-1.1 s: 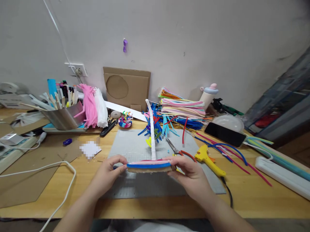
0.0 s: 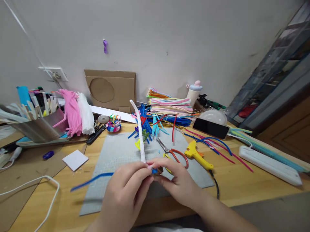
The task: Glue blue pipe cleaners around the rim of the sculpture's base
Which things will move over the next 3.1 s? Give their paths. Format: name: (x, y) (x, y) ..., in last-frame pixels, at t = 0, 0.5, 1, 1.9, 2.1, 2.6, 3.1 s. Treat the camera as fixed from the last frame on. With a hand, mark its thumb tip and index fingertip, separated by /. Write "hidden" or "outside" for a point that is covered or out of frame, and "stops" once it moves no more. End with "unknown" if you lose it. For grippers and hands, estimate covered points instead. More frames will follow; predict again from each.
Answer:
blue pipe cleaner: (107, 175) (113, 167) (117, 167) (120, 165) stops
yellow hot glue gun: (196, 155) (197, 155) (231, 151) (192, 181) (189, 181) (190, 182) (193, 181)
left hand: (145, 177)/(152, 170) (143, 176)/(147, 174) (144, 179)/(150, 174) (140, 182)/(146, 180) (141, 181)/(148, 178) stops
right hand: (155, 180)/(150, 167) (198, 160)/(201, 151) (220, 155)/(212, 151) (186, 183)/(179, 186) (184, 185)/(178, 189) (181, 186)/(182, 192) (184, 182)/(183, 189)

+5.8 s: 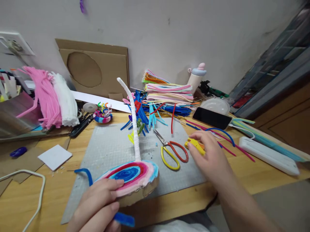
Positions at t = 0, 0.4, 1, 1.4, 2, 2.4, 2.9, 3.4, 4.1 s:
yellow hot glue gun: (196, 146) (198, 144) (203, 167) (199, 179) (191, 184) (192, 184) (195, 185) (206, 188) hidden
right hand: (187, 147)/(188, 141) (198, 150)/(199, 138) (210, 164)/(190, 171) (203, 187)/(182, 188) (188, 193)/(181, 189) (188, 192)/(179, 187) (189, 193)/(183, 193) (196, 205)/(202, 204) unknown

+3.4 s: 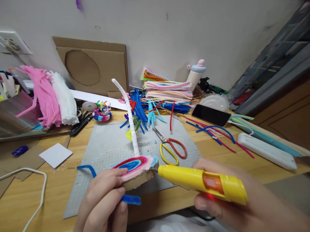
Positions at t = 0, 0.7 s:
blue pipe cleaner: (94, 174) (88, 172)
left hand: (119, 195)/(125, 194) (109, 192)/(120, 189)

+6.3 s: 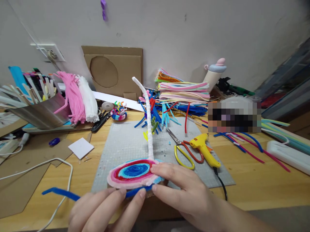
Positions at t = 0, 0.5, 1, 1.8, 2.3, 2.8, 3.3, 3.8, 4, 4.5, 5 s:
blue pipe cleaner: hidden hidden (117, 195) (119, 191) (120, 190) (120, 190) (119, 189) (120, 190) stops
right hand: (165, 196)/(154, 191) (167, 196)/(155, 191) (168, 197)/(155, 192) (168, 187)/(160, 191) (166, 194)/(150, 190) (171, 191)/(154, 189) (171, 189)/(156, 186) (172, 190)/(157, 187) (172, 191)/(153, 189) (171, 188)/(154, 188) (169, 193)/(150, 192)

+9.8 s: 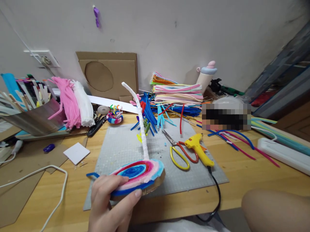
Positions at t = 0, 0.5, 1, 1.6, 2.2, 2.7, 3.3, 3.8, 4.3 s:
pipe cleaner sculpture with oval base and white stem: (135, 173) (134, 174) (134, 177) (136, 180) (136, 180) (135, 180) (143, 170) stops
blue pipe cleaner: (116, 193) (116, 195) (117, 199) (124, 207) (125, 207) (125, 206) (135, 184) (138, 183) (109, 191)
left hand: (123, 193)/(137, 194) (123, 194)/(137, 195) (124, 197)/(139, 199) (132, 200)/(145, 206) (134, 200)/(146, 206) (133, 202)/(148, 205) (136, 189)/(148, 190) (135, 183)/(138, 174) (124, 195)/(123, 209)

